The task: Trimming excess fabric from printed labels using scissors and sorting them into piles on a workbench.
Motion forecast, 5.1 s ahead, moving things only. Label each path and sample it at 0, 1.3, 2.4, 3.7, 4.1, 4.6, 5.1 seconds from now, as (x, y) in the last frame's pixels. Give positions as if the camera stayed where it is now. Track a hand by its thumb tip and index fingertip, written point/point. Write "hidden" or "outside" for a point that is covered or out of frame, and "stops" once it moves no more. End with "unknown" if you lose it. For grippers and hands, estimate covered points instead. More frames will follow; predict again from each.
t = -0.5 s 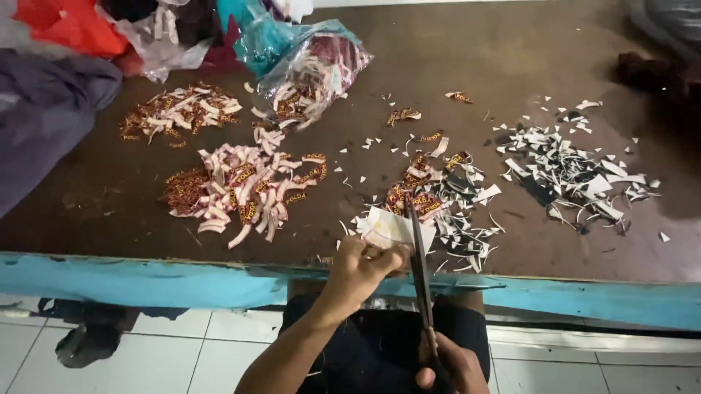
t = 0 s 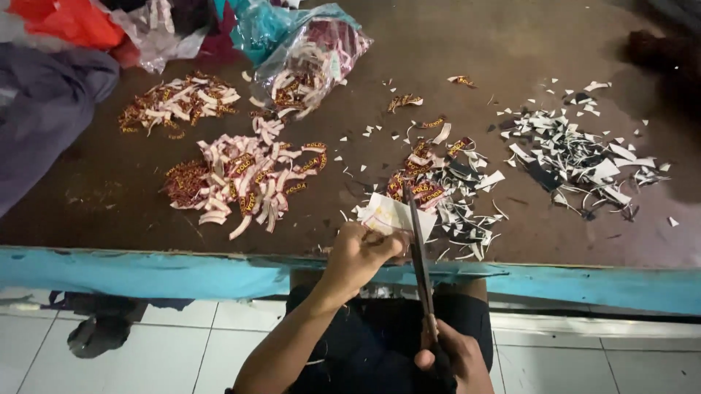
large dark scissors: (427, 301) (422, 324) (431, 348) (431, 337) (438, 363) (422, 336) (417, 332)
white fabric piece with printed labels: (394, 218) (383, 226) (367, 220) (368, 227) (362, 216) (390, 237) (393, 240)
left hand: (402, 239)/(407, 246) (380, 241)/(382, 226) (357, 239)/(356, 228) (356, 250)/(340, 242) (354, 242)/(326, 240) (373, 265)/(363, 248) (382, 263)/(378, 256)
right hand: (411, 344)/(427, 357) (403, 348)/(423, 363) (432, 385)/(435, 390) (435, 375)/(440, 382) outside (422, 379)/(427, 386) (421, 379)/(430, 384)

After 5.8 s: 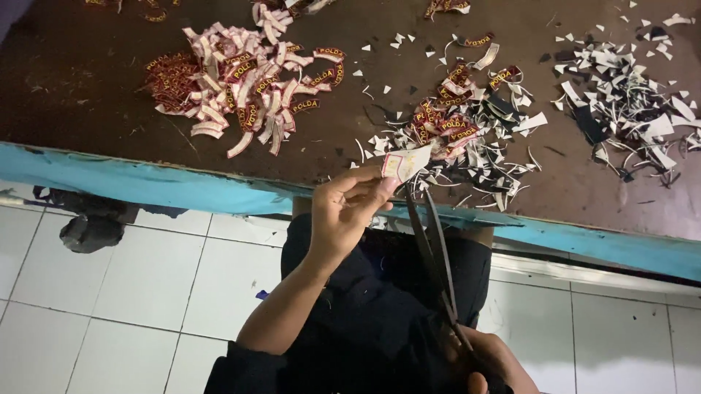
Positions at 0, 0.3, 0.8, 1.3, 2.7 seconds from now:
large dark scissors: (450, 315) (445, 302) (440, 289) (435, 285) (441, 287)
white fabric piece with printed labels: (404, 164) (418, 170) (432, 189) (431, 189) (443, 204)
left hand: (392, 189)/(391, 167) (402, 197)/(397, 181) (409, 220)/(411, 199) (410, 217)/(410, 201) (422, 220)/(423, 215)
right hand: (472, 357)/(451, 363) (457, 352)/(430, 332) (446, 337)/(447, 334) (433, 333)/(443, 333) (442, 338)/(444, 327)

